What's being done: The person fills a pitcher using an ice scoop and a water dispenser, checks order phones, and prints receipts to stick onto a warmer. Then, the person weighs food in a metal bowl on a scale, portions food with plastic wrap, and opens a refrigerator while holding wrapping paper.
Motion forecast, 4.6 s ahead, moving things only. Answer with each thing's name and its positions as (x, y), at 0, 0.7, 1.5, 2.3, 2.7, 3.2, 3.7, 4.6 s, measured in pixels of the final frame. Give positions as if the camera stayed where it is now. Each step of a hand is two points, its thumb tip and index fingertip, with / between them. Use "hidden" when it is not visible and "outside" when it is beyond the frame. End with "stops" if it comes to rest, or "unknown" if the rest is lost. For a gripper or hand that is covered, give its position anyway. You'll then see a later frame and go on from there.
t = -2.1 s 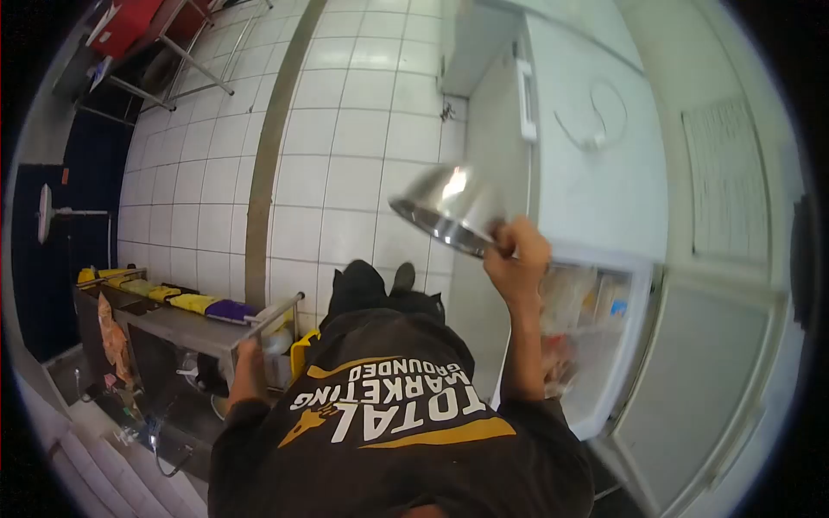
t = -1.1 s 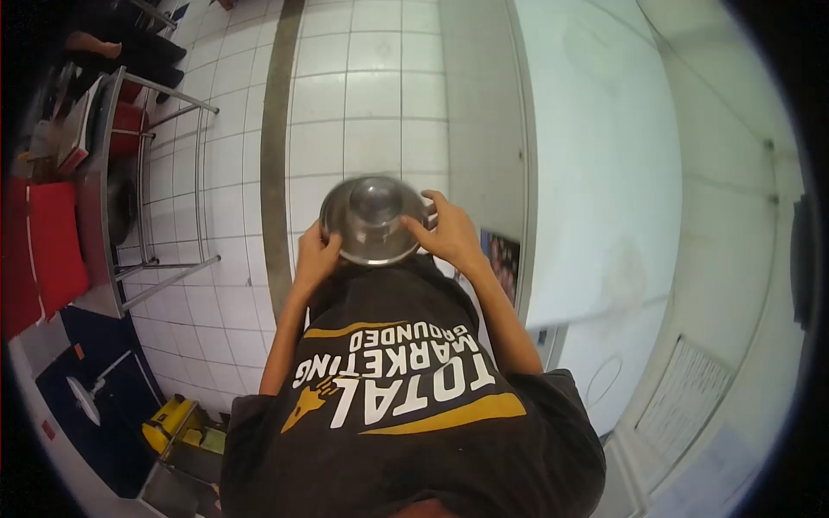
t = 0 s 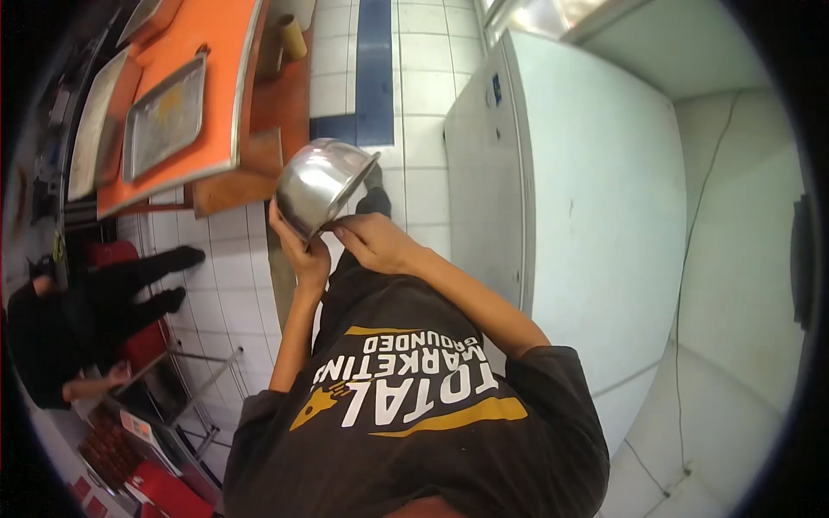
stainless steel bowl: (324, 188) (344, 8) outside hidden hidden hidden hidden hidden
left hand: (313, 225)/(285, 189) (340, 6)/(323, 5) outside unknown
right hand: (345, 236)/(334, 225) outside outside outside outside unknown

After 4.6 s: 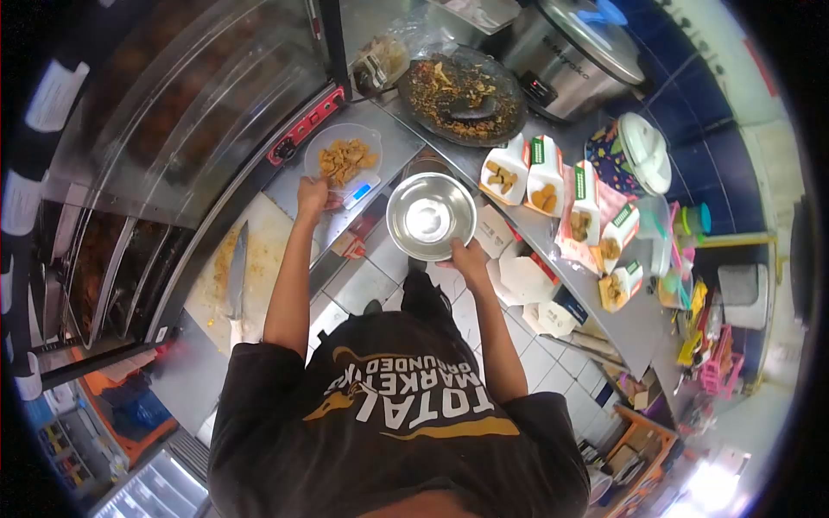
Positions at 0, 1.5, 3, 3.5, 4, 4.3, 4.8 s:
stainless steel bowl: (431, 216) (462, 72) hidden hidden hidden hidden hidden
portion of fried food pieces: (346, 159) (463, 79) hidden hidden hidden hidden hidden
left hand: (323, 176)/(314, 176) (329, 193)/(323, 188) (448, 408)/(453, 404) (504, 413)/(501, 409) (584, 423)/(582, 420) (596, 414)/(597, 407) (649, 424)/(648, 423)
right hand: (454, 239)/(452, 236) (481, 82)/(479, 96) (339, 473)/(338, 475) (423, 472)/(417, 472) (497, 482)/(492, 483) (608, 479)/(605, 478) (636, 479)/(634, 478)

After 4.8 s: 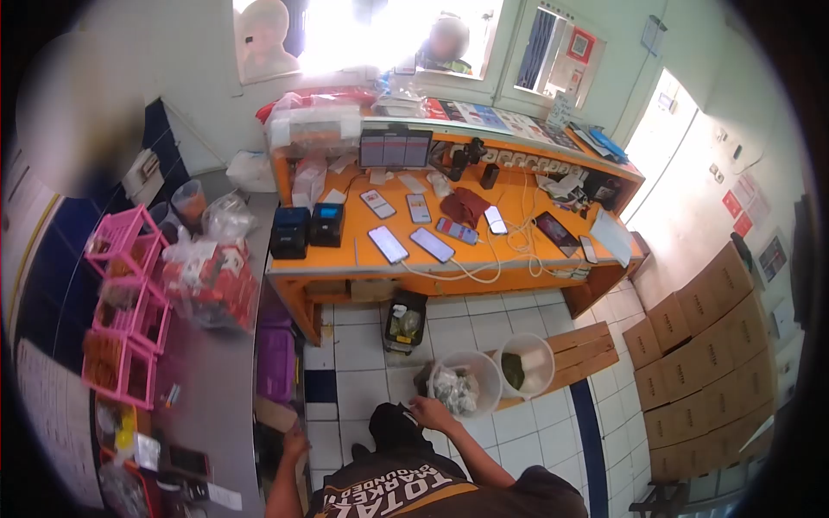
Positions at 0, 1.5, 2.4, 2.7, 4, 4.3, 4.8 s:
small takeaway box in a clear plastic bag: hidden (222, 235) (402, 74) hidden hidden hidden hidden
left hand: (305, 438)/(305, 439) (286, 382)/(290, 387) (282, 372)/(285, 379) (338, 409)/(333, 414) outside outside unknown
right hand: (412, 409)/(412, 404) (262, 241)/(258, 239) (385, 99)/(393, 92) (408, 146)/(411, 139) outside unknown

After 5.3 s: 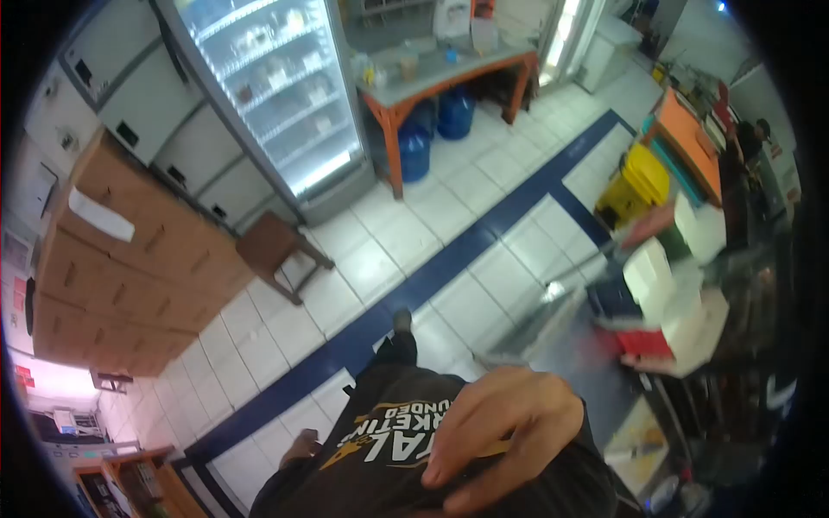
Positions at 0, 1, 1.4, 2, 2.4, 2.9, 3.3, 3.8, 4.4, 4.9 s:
left hand: (319, 436)/(316, 439) outside outside outside outside outside (499, 13)/(502, 17) (546, 86)/(541, 90) (593, 65)/(592, 67) (613, 67)/(613, 68)
right hand: (484, 496)/(476, 489) outside outside outside outside outside outside (598, 93)/(598, 96) (619, 116)/(617, 117) (647, 66)/(646, 68)

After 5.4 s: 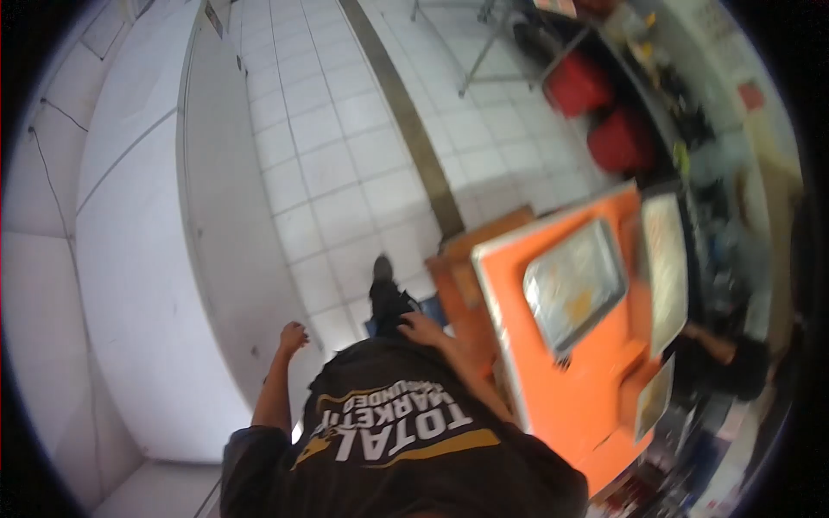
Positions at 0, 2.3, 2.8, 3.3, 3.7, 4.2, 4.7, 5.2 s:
left hand: (304, 323)/(307, 329) outside outside outside outside outside outside outside
right hand: (400, 325)/(403, 317) outside outside outside stops

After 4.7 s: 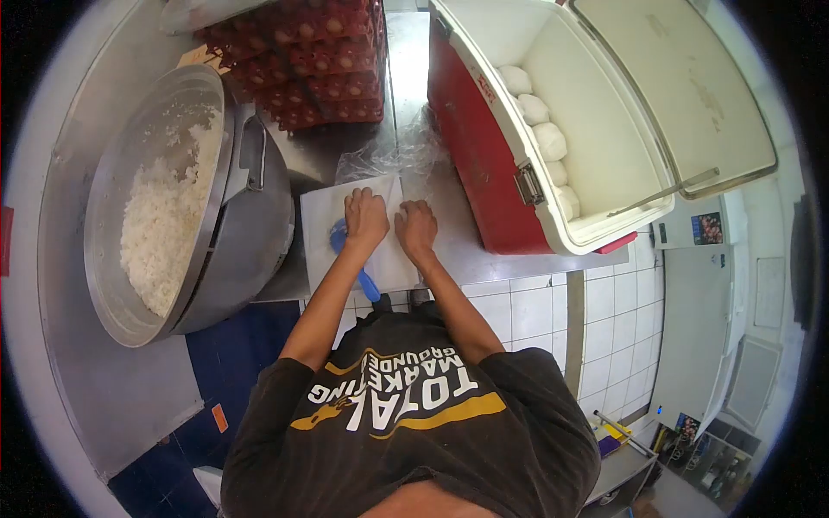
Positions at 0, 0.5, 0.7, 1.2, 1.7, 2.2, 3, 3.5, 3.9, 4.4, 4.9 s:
white sheet of wrapping paper: (359, 236) (363, 236) (359, 235) (368, 221) (381, 223) (523, 276) (678, 295) (713, 235) (691, 158) (672, 87) (629, 21)
left hand: (379, 213)/(378, 208) (379, 207)/(377, 201) (383, 225)/(382, 213) (367, 234)/(370, 227) (368, 238)/(366, 219) (459, 260)/(470, 235) (707, 290)/(707, 289) (731, 209)/(726, 212) (700, 145)/(697, 153) (677, 68)/(674, 71) (624, 4)/(620, 1)
right hand: (399, 214)/(405, 204) (394, 207)/(401, 206) (390, 212)/(401, 213) (397, 206)/(402, 208) (402, 191)/(408, 197) (638, 318)/(632, 319) (715, 305)/(721, 290) (734, 236)/(730, 239) (710, 149)/(710, 151) (684, 80)/(683, 83) (644, 13)/(641, 12)

